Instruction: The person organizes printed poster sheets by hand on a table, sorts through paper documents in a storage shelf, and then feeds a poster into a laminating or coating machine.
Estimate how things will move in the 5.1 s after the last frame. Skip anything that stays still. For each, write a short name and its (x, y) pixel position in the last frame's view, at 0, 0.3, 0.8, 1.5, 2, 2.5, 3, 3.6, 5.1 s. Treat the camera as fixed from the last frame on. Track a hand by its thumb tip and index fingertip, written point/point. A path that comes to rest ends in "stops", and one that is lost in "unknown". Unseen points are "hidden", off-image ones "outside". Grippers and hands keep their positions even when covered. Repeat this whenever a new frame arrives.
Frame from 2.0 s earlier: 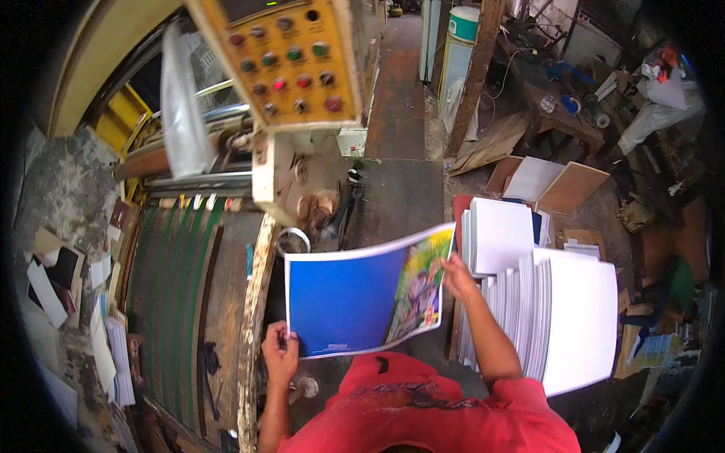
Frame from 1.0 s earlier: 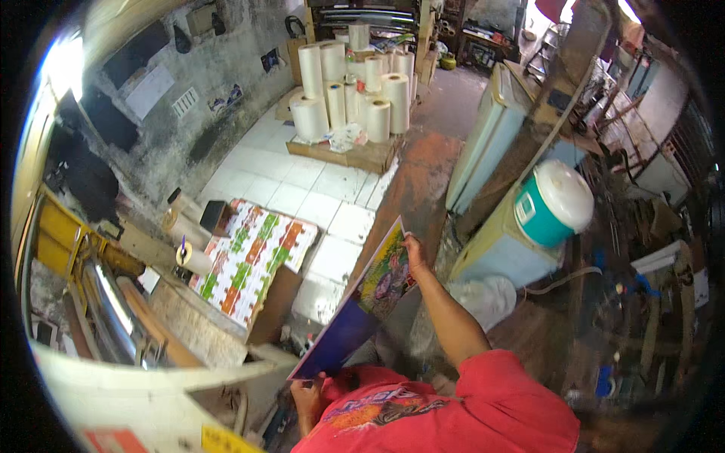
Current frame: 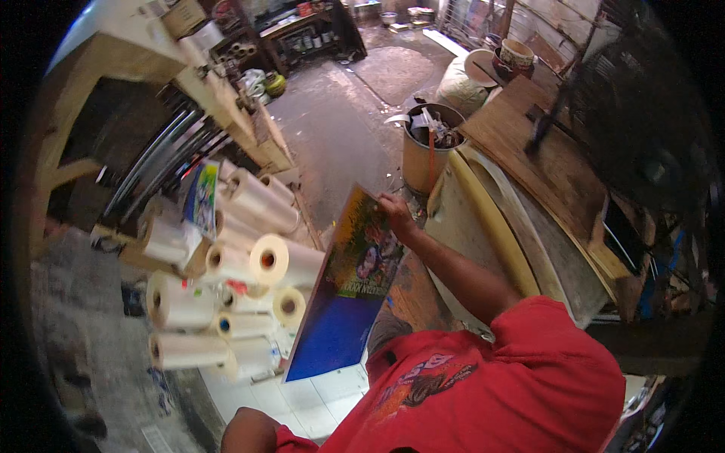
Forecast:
blue and green printed poster: (346, 289) (328, 185) (342, 95) (255, 48) (203, 88) (186, 125) (185, 129) (186, 127) (132, 152)
left hand: outside/(141, 443) (190, 142)/(154, 78) (261, 70)/(256, 71) (237, 56)/(238, 59) (208, 82)/(209, 89) (192, 108)/(195, 109) (194, 111)/(198, 110) (194, 111)/(196, 109) (180, 116)/(179, 118)
right hand: (378, 202)/(375, 208) (375, 117)/(373, 121) (368, 41)/(366, 43) (261, 27)/(260, 27) (178, 87)/(177, 88) (161, 139)/(158, 144) (162, 142)/(159, 147) (160, 145)/(159, 148) (127, 127)/(127, 126)

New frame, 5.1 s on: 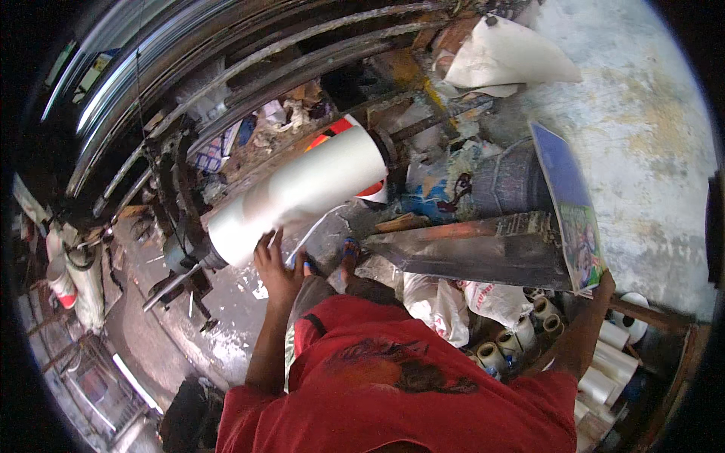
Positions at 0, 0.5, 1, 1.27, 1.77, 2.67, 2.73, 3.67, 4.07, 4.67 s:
blue and green printed poster: (570, 210) (565, 189) (565, 189) (565, 189) (565, 189) (565, 189) hidden hidden hidden hidden
white laminating film roll on a spindle: (297, 195) (299, 195) (297, 196) (296, 195) (299, 194) (314, 185) (314, 183) (306, 185) (304, 188) (296, 194)
length of clear plastic film: hidden hidden (390, 166) (406, 207) (408, 220) (406, 249) (403, 253) (359, 266) (361, 273) (348, 286)
left hand: (301, 248)/(280, 228) (309, 221)/(278, 189) (314, 226)/(283, 200) (377, 221)/(360, 210) (439, 314)/(446, 308) (391, 292)/(394, 292) (396, 294)/(397, 293) (398, 354)/(396, 353) (302, 283)/(318, 287) (324, 329)/(328, 319)
right hand: (607, 264)/(609, 269) (431, 183)/(433, 172) (402, 186)/(404, 187) (428, 252)/(432, 257) (418, 232)/(415, 240) (447, 367)/(442, 364) (450, 361)/(447, 358) (369, 285)/(371, 284) (421, 346)/(428, 341) (358, 292)/(373, 286)

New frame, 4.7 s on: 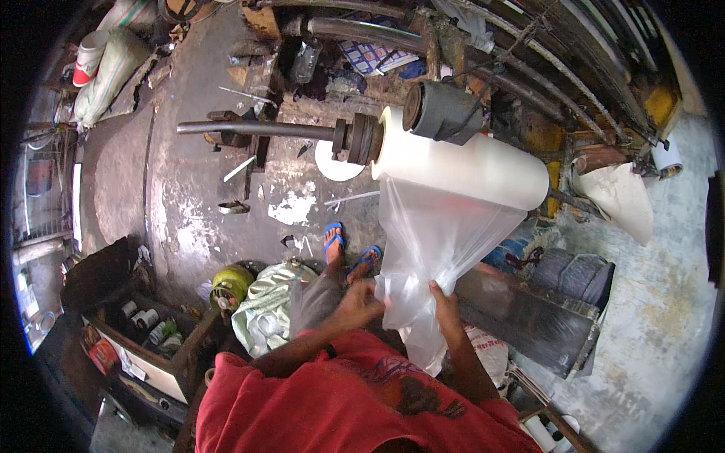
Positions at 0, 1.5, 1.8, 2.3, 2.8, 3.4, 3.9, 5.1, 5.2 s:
length of clear plastic film: (428, 272) (403, 280) (415, 298) (415, 302) (414, 303) (342, 342) (346, 357) hidden hidden
thin metal cutting blade: (238, 170) (238, 170) (238, 170) (237, 171) (317, 252) (422, 272) (224, 168) (228, 172) (228, 172)
left hand: (389, 299)/(386, 290) (410, 299)/(382, 266) (413, 280)/(413, 271) (412, 284)/(412, 267) (398, 271)/(398, 268) (331, 372)/(327, 372) (369, 371)/(361, 376) (460, 100)/(473, 84) (458, 99)/(469, 82)
right hand: (432, 283)/(434, 285) (412, 276)/(410, 276) (397, 271)/(409, 269) (250, 167)/(249, 160) (367, 243)/(346, 236) (421, 259)/(418, 253) (240, 157)/(237, 153) outside/(333, 7) outside

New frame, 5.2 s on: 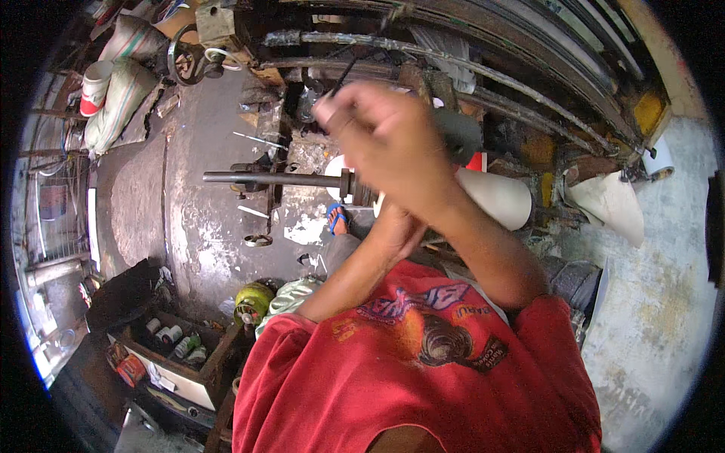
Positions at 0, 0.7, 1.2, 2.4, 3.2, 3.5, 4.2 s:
pivoting metal arm with cylindrical weight: (453, 134) (376, 197) (396, 195) stops
left hand: (428, 182)/(442, 156) (348, 191)/(356, 188) (370, 188)/(376, 183) (393, 199)/(398, 204) (412, 192)/(395, 186) stops
right hand: (327, 114)/(327, 117) (572, 248)/(566, 242) (572, 239)/(566, 239) (552, 207)/(546, 208) (543, 205)/(537, 209) stops

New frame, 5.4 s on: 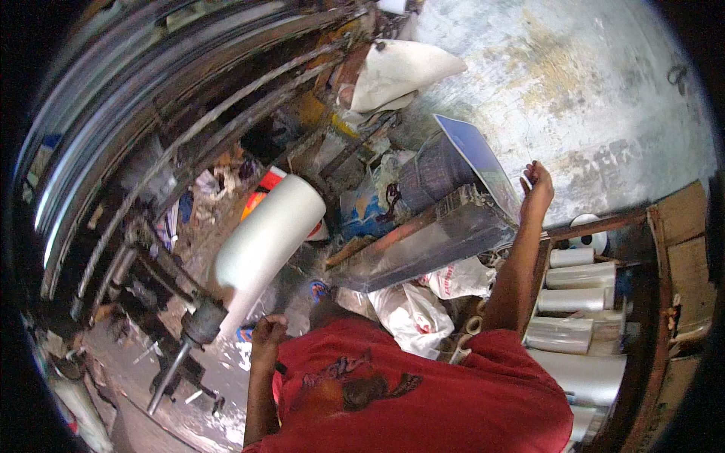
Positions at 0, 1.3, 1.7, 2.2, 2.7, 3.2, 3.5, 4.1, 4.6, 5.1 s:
blue and green printed poster: (481, 168) (387, 245) (302, 278) (298, 270) (302, 278) (294, 293) (292, 292) (300, 282) (303, 270) (303, 269)
left hand: (283, 323)/(282, 321) (317, 317)/(285, 302) (248, 341)/(223, 340) (234, 330)/(216, 327) (236, 331)/(218, 327) (232, 335)/(220, 334) (231, 336)/(220, 336) (238, 331)/(221, 327) stops
right hand: (542, 166)/(534, 161) (535, 160)/(516, 138) (336, 195)/(336, 183) (334, 191)/(337, 180) (331, 195)/(334, 185) (323, 202)/(326, 193) (323, 200)/(326, 194) (333, 191)/(337, 186) (331, 181)/(335, 177) (331, 182)/(337, 179)

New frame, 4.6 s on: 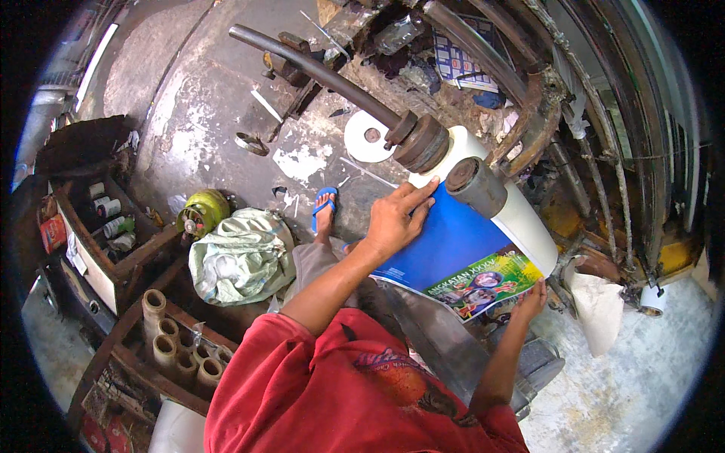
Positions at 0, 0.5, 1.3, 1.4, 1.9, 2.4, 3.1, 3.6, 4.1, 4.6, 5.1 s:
blue and green printed poster: (459, 258) (460, 259) (459, 258) (459, 258) (449, 258) (429, 251) (451, 250) (453, 254) (521, 352) (517, 392) hidden
left hand: (430, 204)/(435, 181) (430, 204)/(435, 181) (431, 203)/(436, 180) (431, 204)/(437, 180) (424, 205)/(434, 185) (420, 195)/(418, 175) (431, 202)/(435, 179) (423, 204)/(421, 179) (467, 271)/(463, 246) (433, 202)/(428, 187) (479, 203)/(465, 199)
right hand: (542, 280)/(541, 280) (541, 280)/(540, 281) (542, 280)/(540, 281) (542, 280)/(540, 281) (534, 286)/(534, 282) (531, 276)/(530, 275) (540, 278)/(538, 277) (533, 284)/(535, 282) (528, 431)/(526, 423) outside (548, 269)/(536, 265)

